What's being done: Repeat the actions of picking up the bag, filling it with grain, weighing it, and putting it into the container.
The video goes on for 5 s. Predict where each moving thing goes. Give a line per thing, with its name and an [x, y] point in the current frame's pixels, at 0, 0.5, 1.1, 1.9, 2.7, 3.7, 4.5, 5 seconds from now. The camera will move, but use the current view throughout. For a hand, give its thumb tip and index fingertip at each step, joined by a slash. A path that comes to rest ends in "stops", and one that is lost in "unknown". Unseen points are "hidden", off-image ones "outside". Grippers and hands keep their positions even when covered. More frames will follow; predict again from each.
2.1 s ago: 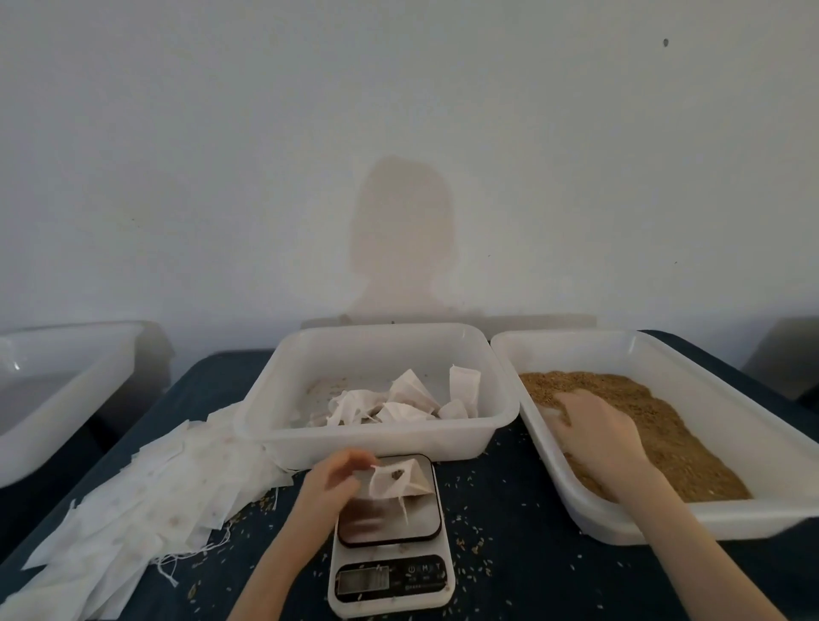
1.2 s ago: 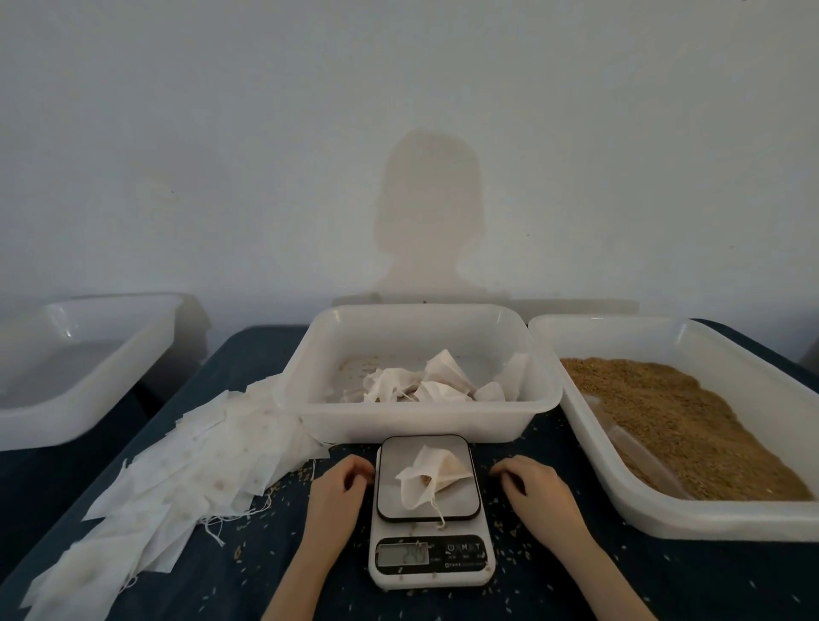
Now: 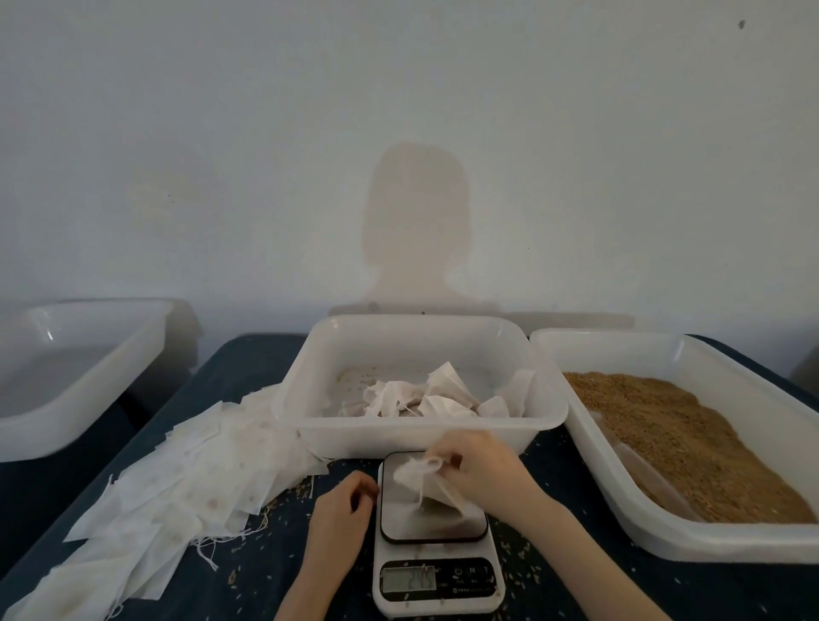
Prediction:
white drawstring filter bag: [430, 484] [479, 384] [477, 391] [474, 400] stops
white drawstring filter bag: hidden hidden hidden [245, 442] [224, 431] [386, 450] [412, 474] [444, 464]
left hand: [366, 497]/[380, 499] [367, 497]/[380, 498] [317, 473]/[324, 462] [284, 470]/[288, 454] [185, 429]/[189, 420] [399, 427]/[388, 436] [404, 428]/[403, 408] [466, 494]/[460, 432]
right hand: [429, 462]/[417, 463] [497, 378]/[484, 389] [467, 392]/[457, 384] [427, 430]/[410, 434] [406, 454]/[390, 459] [381, 434]/[385, 451] [426, 453]/[399, 454] [447, 464]/[447, 482]

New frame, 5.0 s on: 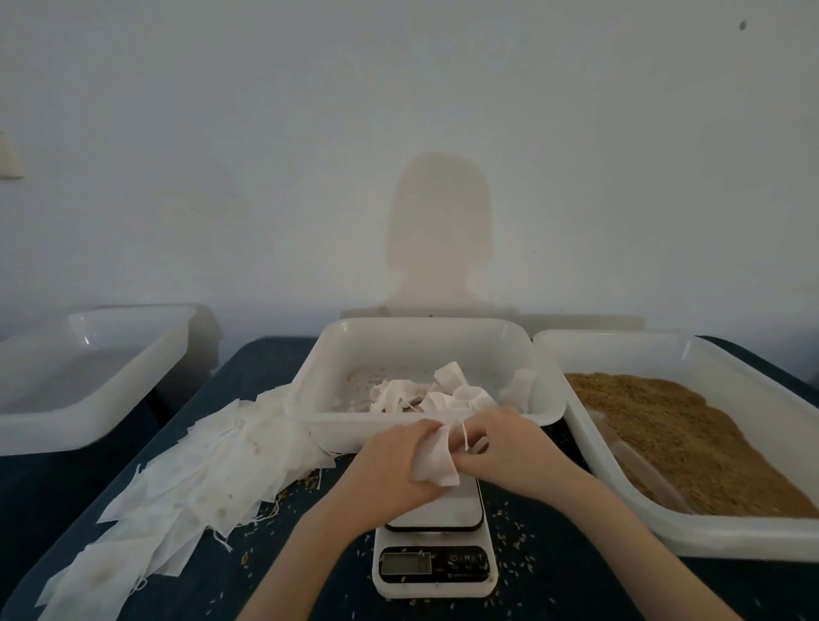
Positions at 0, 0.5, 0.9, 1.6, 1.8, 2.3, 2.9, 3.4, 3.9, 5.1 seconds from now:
white drawstring filter bag: [438, 455] [465, 457] [481, 464] [484, 464] [481, 462] [477, 462] [427, 431] [435, 438] [444, 452] [455, 440]
clear plastic scoop: [630, 458] [627, 452] [622, 432] [627, 416] [622, 413] [619, 388] [529, 374] [510, 427] [500, 427] [649, 396]
left hand: [458, 483]/[454, 426] [478, 474]/[476, 451] [496, 480]/[493, 469] [498, 478]/[491, 472] [493, 474]/[489, 466] [487, 477]/[483, 471] [443, 445]/[438, 422] [455, 457]/[445, 423] [473, 467]/[454, 432] [482, 456]/[461, 421]
right hand: [440, 455]/[439, 471] [619, 440]/[645, 456] [644, 437]/[671, 453] [642, 415]/[652, 433] [623, 405]/[648, 433] [640, 389]/[640, 403] [616, 411]/[591, 380] [599, 431]/[563, 405] [561, 399]/[526, 386] [734, 401]/[709, 380]

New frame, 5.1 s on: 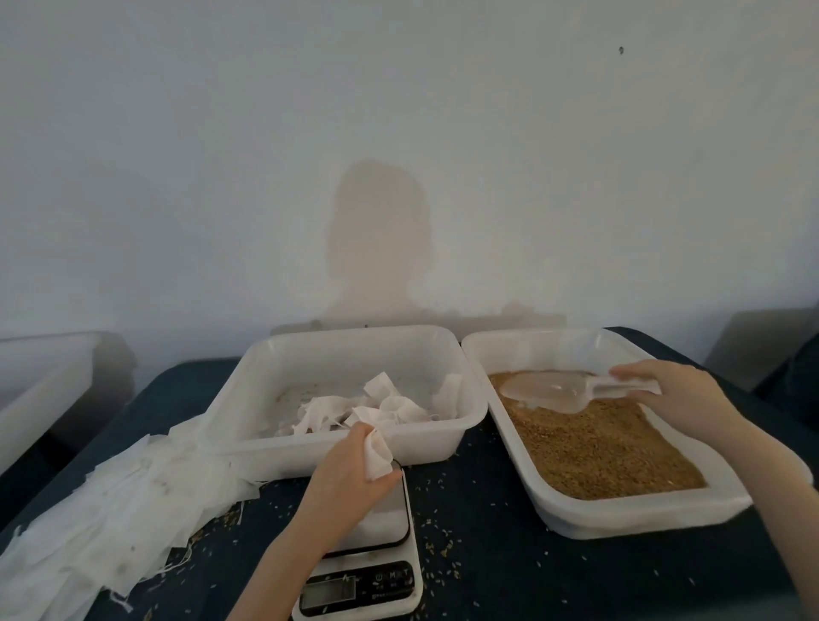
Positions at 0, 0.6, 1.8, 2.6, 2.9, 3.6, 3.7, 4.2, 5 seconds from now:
white drawstring filter bag: [376, 455] [377, 459] [393, 456] [379, 449] [388, 468] [354, 489] stops
clear plastic scoop: [558, 391] [561, 434] [450, 426] [428, 405] [511, 373] [536, 436] [540, 446] stops
left hand: [403, 468]/[382, 434] [403, 469]/[384, 438] [426, 465]/[404, 434] [401, 445]/[384, 443] [402, 440]/[399, 450] [338, 479]/[336, 457] [327, 478]/[321, 453] [279, 494]/[293, 492] [287, 501]/[303, 501]
right hand: [628, 389]/[608, 371] [617, 432]/[600, 417] [513, 395]/[483, 379] [523, 384]/[478, 363] [574, 396]/[558, 385] [469, 408]/[466, 405] [426, 437]/[428, 448] [439, 475]/[426, 483] [439, 477]/[427, 485]

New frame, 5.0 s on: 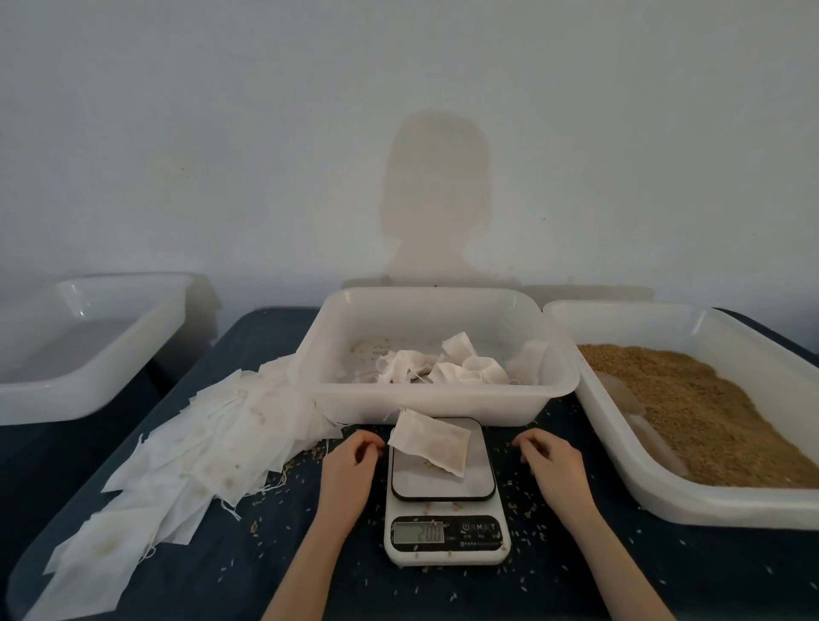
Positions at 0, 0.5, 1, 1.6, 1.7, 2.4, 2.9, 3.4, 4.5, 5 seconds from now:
white drawstring filter bag: [430, 443] [430, 443] [430, 443] [413, 438] [409, 439] [430, 362] [454, 359] [439, 363] [459, 368] [459, 368]
white drawstring filter bag: hidden hidden hidden hidden hidden hidden hidden hidden [301, 395] [365, 411]
left hand: [371, 444]/[386, 445] [374, 445]/[389, 447] [376, 447]/[391, 450] [379, 449]/[391, 453] [379, 448]/[392, 452] [378, 448]/[393, 450] [377, 448]/[393, 450] [343, 437]/[350, 430] [266, 403]/[272, 387] [358, 394]/[359, 392]
right hand: [521, 441]/[509, 447] [521, 441]/[509, 448] [520, 436]/[508, 439] [390, 445]/[392, 415] [405, 440]/[394, 414] [445, 345]/[445, 358] [468, 361]/[460, 365] [421, 353]/[408, 350] [323, 417]/[307, 425] [356, 397]/[371, 426]

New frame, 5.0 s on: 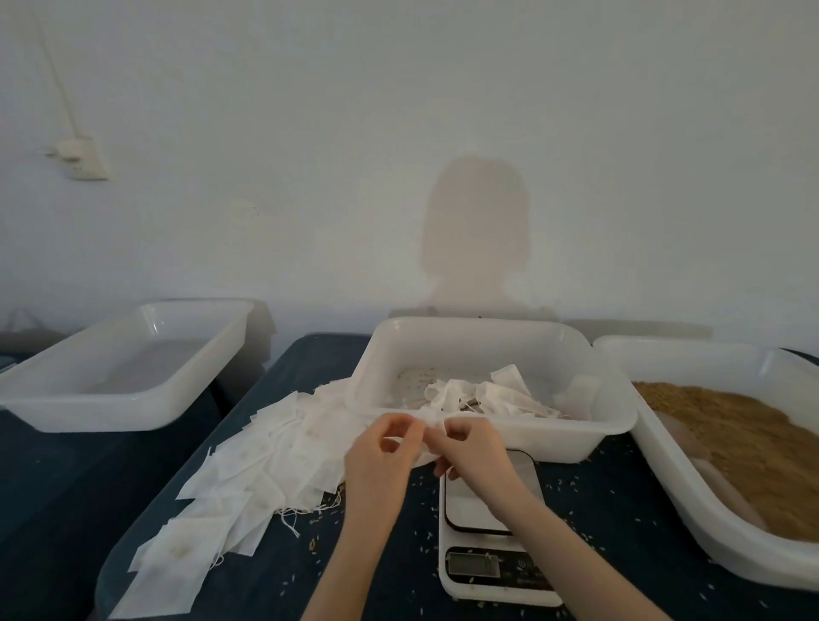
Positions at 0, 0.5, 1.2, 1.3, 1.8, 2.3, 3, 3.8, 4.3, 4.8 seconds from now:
white drawstring filter bag: [424, 438] [445, 451] [470, 465] [474, 470] [488, 461] [512, 457] [537, 461] [549, 465] [536, 454] [540, 456]
clear plastic scoop: [703, 466] [703, 466] [703, 466] [703, 466] [703, 466] [703, 466] [733, 456] [739, 443] [663, 430] [628, 438]
left hand: [417, 420]/[419, 419] [442, 427]/[433, 425] [459, 432]/[452, 447] [467, 435]/[461, 449] [517, 512]/[498, 417] [533, 475]/[525, 439] [557, 475]/[545, 442] [567, 482]/[557, 449] [561, 474]/[540, 434] [571, 471]/[541, 424]
right hand: [415, 423]/[428, 453] [448, 424]/[446, 457] [477, 445]/[456, 444] [475, 445]/[449, 441] [495, 456]/[488, 469] [629, 401]/[620, 395] [803, 453]/[814, 449] outside/[795, 464] [751, 450]/[711, 421] [690, 441]/[661, 415]

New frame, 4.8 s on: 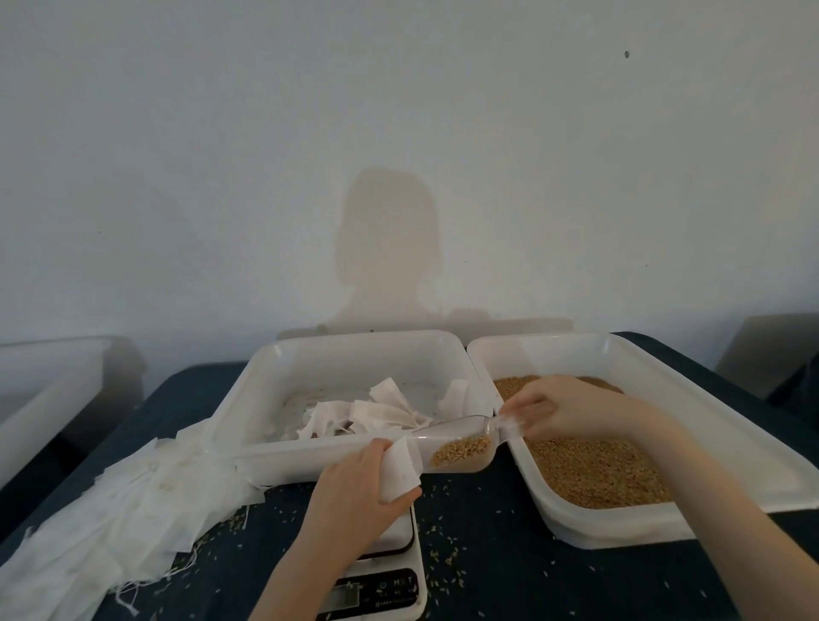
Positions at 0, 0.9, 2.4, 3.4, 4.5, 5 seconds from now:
white drawstring filter bag: [399, 470] [379, 465] [350, 501] [316, 501] [366, 471] [374, 479]
clear plastic scoop: [461, 443] [407, 426] [550, 463] [550, 463] [550, 463] [546, 436]
left hand: [422, 482]/[398, 438] [402, 470]/[371, 433] [281, 499]/[293, 494] [282, 507]/[288, 497] [372, 484]/[361, 464] [382, 490]/[374, 465]
right hand: [520, 435]/[493, 414] [469, 371]/[423, 366] [459, 436]/[443, 426] [284, 502]/[312, 487] [515, 400]/[515, 407] [600, 453]/[604, 459]

